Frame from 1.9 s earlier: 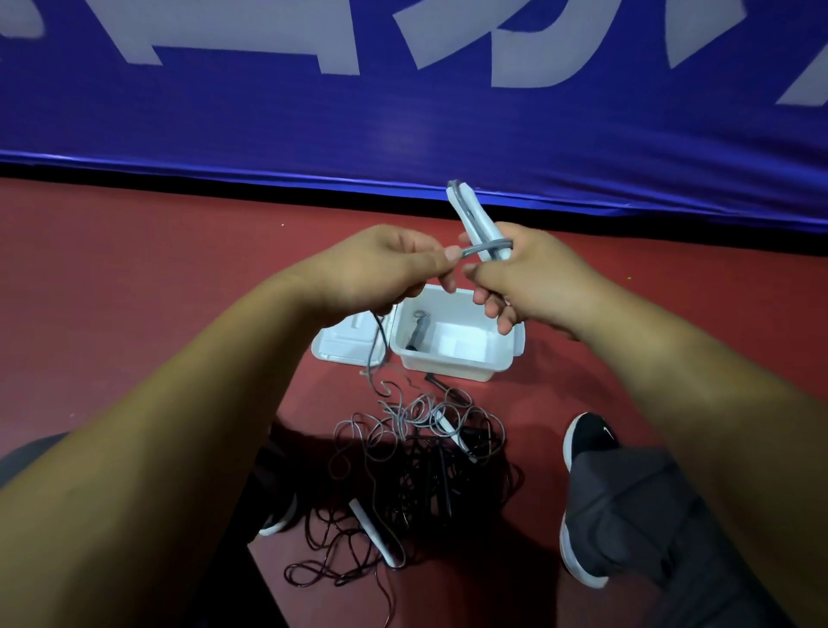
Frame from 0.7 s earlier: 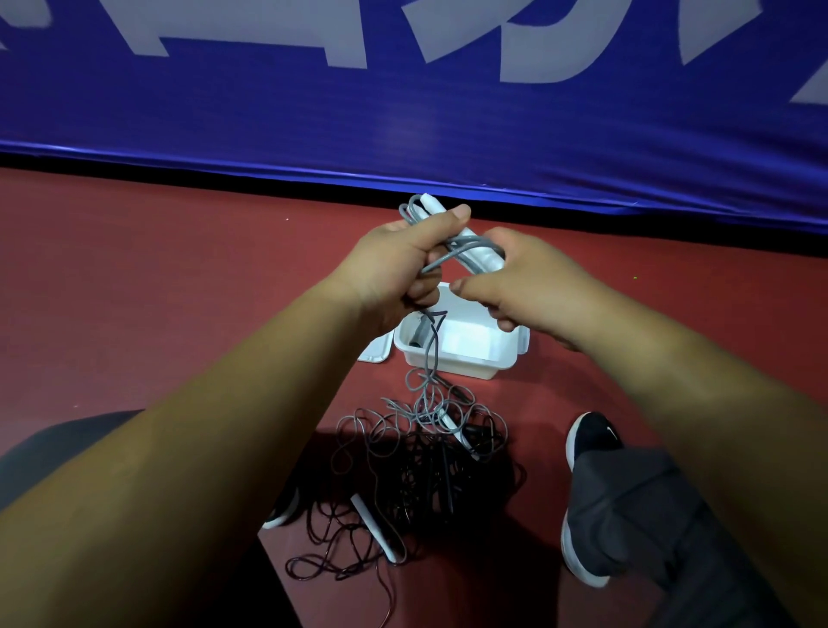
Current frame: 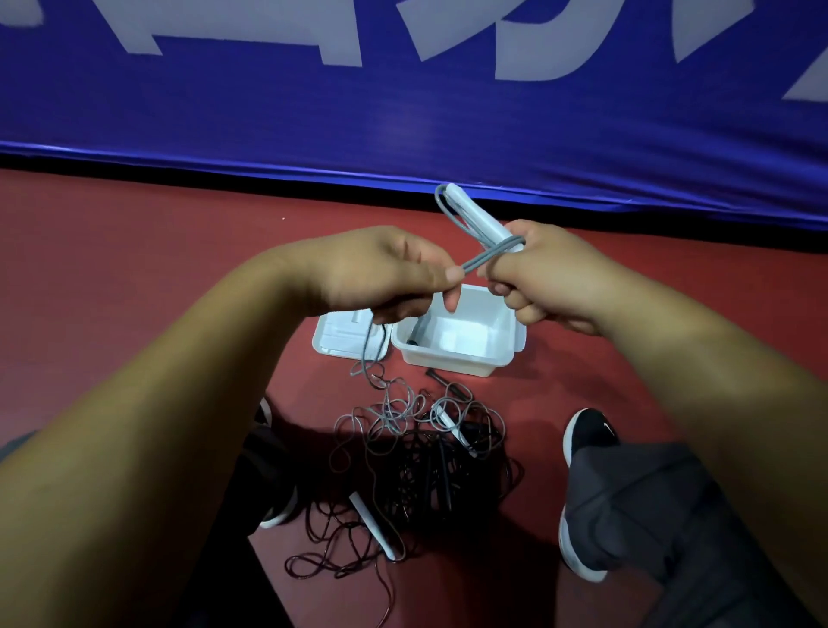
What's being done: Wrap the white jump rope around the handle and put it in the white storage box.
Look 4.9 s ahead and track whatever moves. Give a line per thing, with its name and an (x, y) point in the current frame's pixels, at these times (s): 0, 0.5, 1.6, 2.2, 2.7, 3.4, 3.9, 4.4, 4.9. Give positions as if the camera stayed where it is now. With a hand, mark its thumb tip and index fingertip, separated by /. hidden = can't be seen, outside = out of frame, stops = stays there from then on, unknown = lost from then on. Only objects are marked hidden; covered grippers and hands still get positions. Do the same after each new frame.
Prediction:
white-handled jump rope with gray cord: (497, 238) (477, 239) (479, 252) (482, 257) (482, 267) (510, 225) (499, 237) (467, 319) (471, 337)
left hand: (454, 275)/(443, 306) (431, 301)/(437, 321) (446, 227)/(439, 240) (439, 238)/(438, 221) (449, 223)/(445, 242) (469, 296)/(485, 306) (461, 319)/(455, 316) (429, 288)/(433, 293) (453, 295)/(458, 289)
right hand: (489, 275)/(485, 259) (472, 246)/(474, 257) (459, 274)/(466, 272) (475, 289)/(469, 278) (472, 296)/(457, 288) (488, 259)/(489, 247) (480, 260)/(488, 264) (486, 355)/(511, 354) (488, 375)/(482, 360)

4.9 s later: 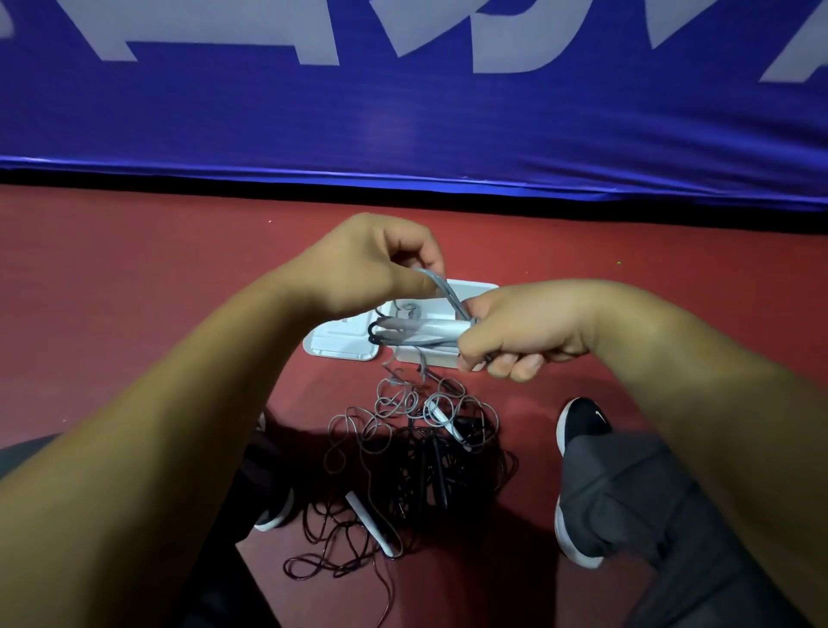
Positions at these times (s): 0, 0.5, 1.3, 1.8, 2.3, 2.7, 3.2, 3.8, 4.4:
white-handled jump rope with gray cord: (450, 333) (460, 273) (460, 230) (466, 227) (451, 248) (425, 336) (445, 293) (453, 254) (455, 242)
left hand: (430, 292)/(434, 285) (406, 310)/(408, 316) (404, 306)/(424, 291) (399, 305)/(393, 318) (388, 275)/(383, 286) (414, 258)/(405, 251) (414, 284)/(408, 263) (409, 298)/(401, 313) (399, 304)/(400, 309)
right hand: (470, 369)/(463, 354) (470, 307)/(449, 295) (451, 225)/(434, 244) (456, 224)/(446, 238) (450, 272)/(453, 276) (443, 377)/(434, 362) (451, 318)/(448, 309) (456, 282)/(439, 273) (442, 218)/(432, 249)

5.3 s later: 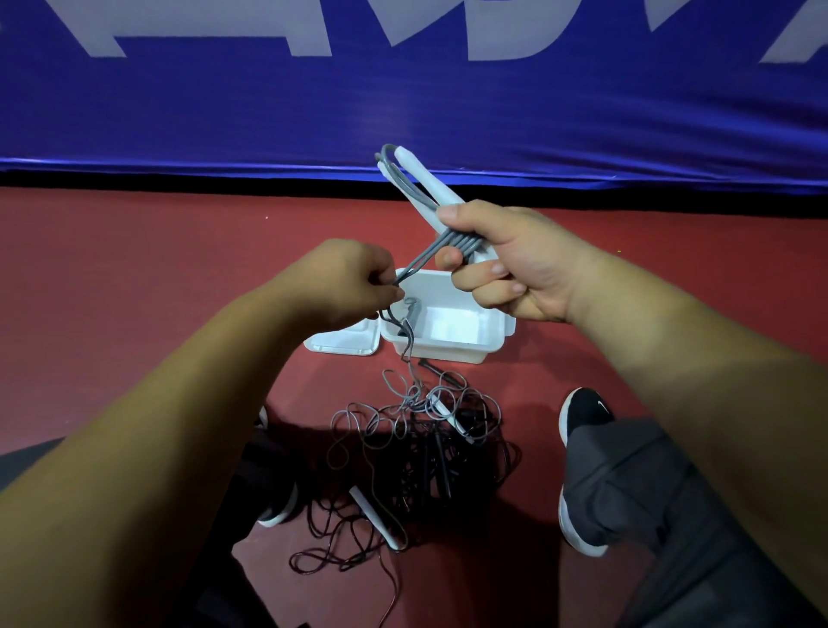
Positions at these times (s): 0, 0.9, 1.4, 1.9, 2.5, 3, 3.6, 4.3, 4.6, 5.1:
white-handled jump rope with gray cord: (452, 224) (436, 321) (461, 248) (479, 213) (465, 236) (468, 236) (449, 256) (426, 353) (432, 338) (456, 264)
left hand: (397, 292)/(382, 296) (415, 273)/(416, 260) (412, 313)/(405, 307) (418, 234)/(440, 248) (408, 281)/(420, 300) (407, 297)/(422, 297) (405, 307)/(418, 312) (400, 297)/(421, 275) (388, 285)/(419, 266) (411, 303)/(403, 310)
right hand: (439, 219)/(445, 231) (441, 339)/(450, 344) (455, 266)/(465, 259) (467, 170)/(464, 213) (452, 225)/(447, 240) (456, 226)/(458, 236) (433, 234)/(429, 268) (428, 378)/(438, 370) (435, 357)/(438, 352) (455, 283)/(452, 276)

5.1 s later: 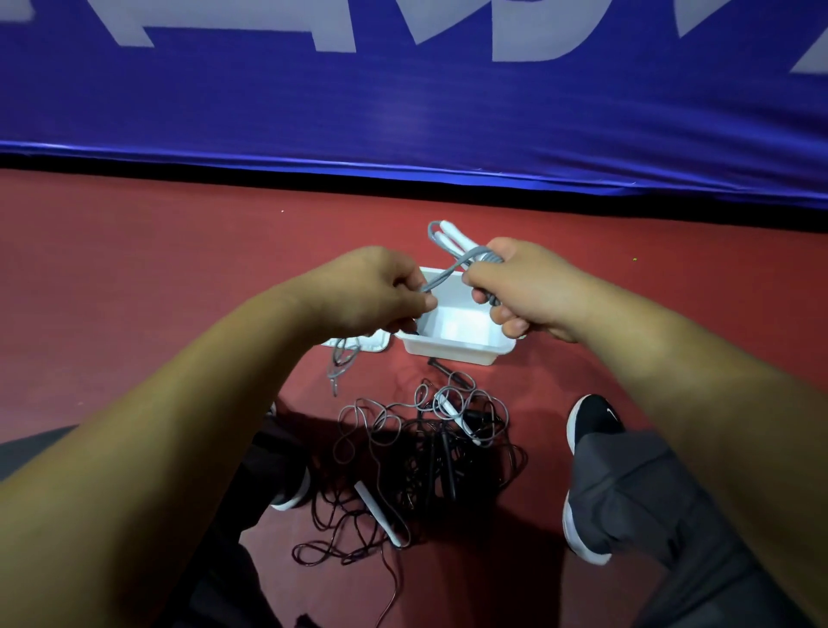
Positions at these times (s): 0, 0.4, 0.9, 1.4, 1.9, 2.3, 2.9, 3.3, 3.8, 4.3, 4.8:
white-handled jump rope with gray cord: (476, 263) (463, 251) (492, 221) (468, 254) (446, 342) (450, 328) (461, 265) (464, 262) (487, 239) (489, 238) (520, 218)
left hand: (430, 300)/(422, 306) (409, 300)/(418, 311) (425, 245)/(448, 257) (427, 297)/(427, 305) (417, 299)/(429, 292) (426, 299)/(443, 287) (408, 279)/(420, 286) (425, 313)/(421, 295) (427, 233)/(454, 245) (416, 293)/(415, 298) (422, 260)/(450, 247)
right hand: (473, 282)/(470, 275) (442, 258)/(446, 267) (484, 186)/(472, 226) (460, 238)/(468, 272) (437, 343)/(453, 363) (447, 327)/(459, 332) (452, 267)/(463, 276) (453, 218)/(451, 262) (479, 209)/(468, 240) (478, 202)/(480, 241) (515, 192)/(506, 225)

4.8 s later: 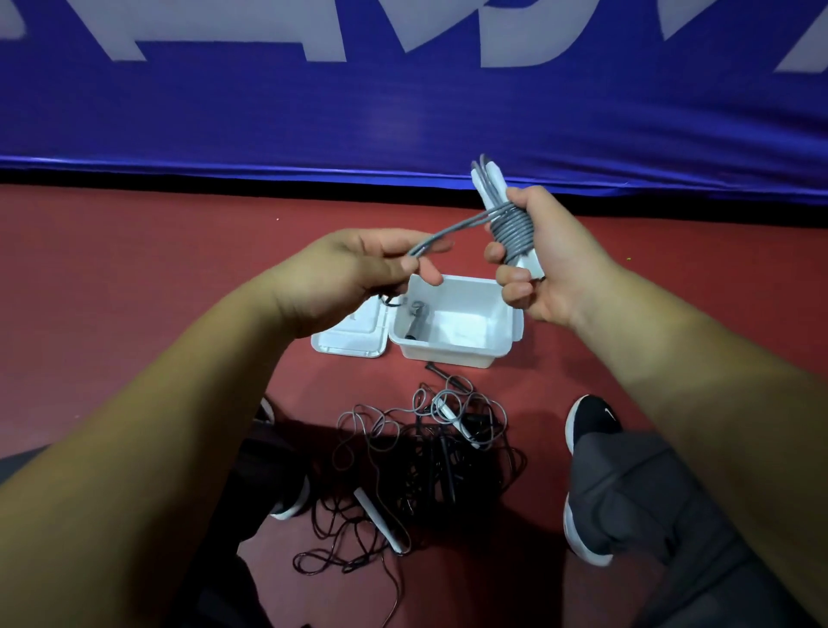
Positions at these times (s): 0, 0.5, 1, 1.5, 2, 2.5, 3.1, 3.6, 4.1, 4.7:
white-handled jump rope with gray cord: (508, 223) (473, 247) (446, 360) (453, 336) (466, 286) (483, 257) (465, 256) (458, 279) (455, 337) (468, 301)
left hand: (413, 266)/(441, 253) (393, 317)/(395, 304) (404, 288)/(414, 283) (404, 275)/(425, 274) (394, 312)/(401, 303) (402, 258)/(405, 292) (399, 286)/(405, 308) (404, 295)/(408, 304) (397, 281)/(420, 281) (406, 292)/(422, 289)
right hand: (503, 198)/(495, 230) (459, 227)/(463, 251) (420, 349)/(437, 389) (432, 321)/(441, 339) (452, 250)/(447, 283) (481, 213)/(468, 257) (452, 231)/(445, 266) (430, 249)/(431, 297) (422, 329)/(426, 367) (440, 289)/(446, 301)

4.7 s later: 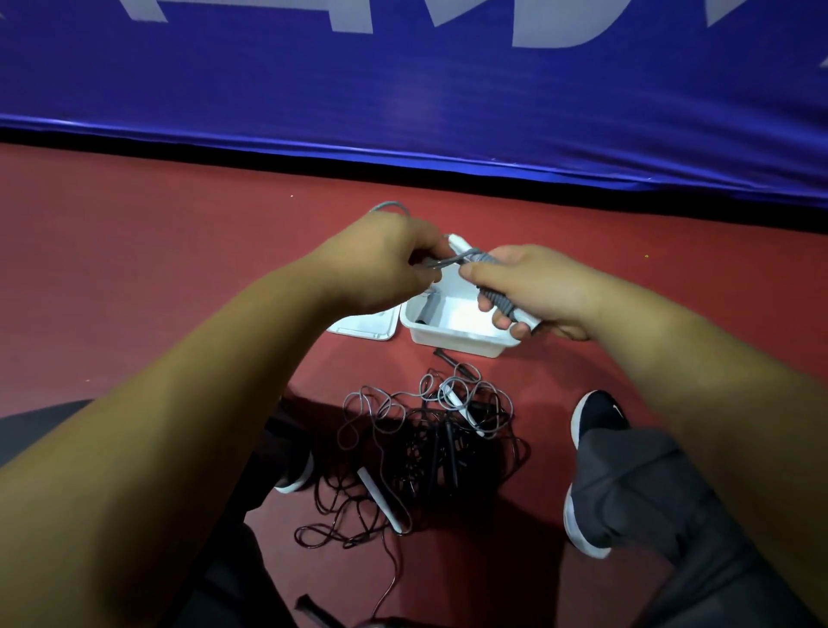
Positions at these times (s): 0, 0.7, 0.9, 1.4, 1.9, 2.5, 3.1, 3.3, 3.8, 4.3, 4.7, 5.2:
white-handled jump rope with gray cord: (492, 285) (505, 248) (511, 241) (506, 247) (501, 318) (476, 350) (497, 281) (503, 267) (518, 259) (526, 254) (521, 255) (498, 320)
left hand: (430, 271)/(446, 270) (446, 245)/(446, 253) (441, 210)/(454, 232) (438, 251)/(443, 267) (422, 260)/(422, 268) (446, 288)/(441, 280) (417, 296)/(414, 302) (435, 285)/(441, 285) (452, 260)/(442, 268) (449, 281)/(433, 288) (439, 274)/(442, 298) (422, 289)/(413, 306)
right hand: (463, 271)/(467, 283) (483, 199)/(481, 243) (493, 197)/(486, 237) (493, 211)/(478, 252) (468, 298)/(471, 350) (469, 353)/(486, 361) (469, 256)/(466, 270) (482, 210)/(477, 252) (500, 208)/(487, 248) (504, 210)/(499, 250) (495, 206)/(494, 249) (448, 293)/(457, 347)

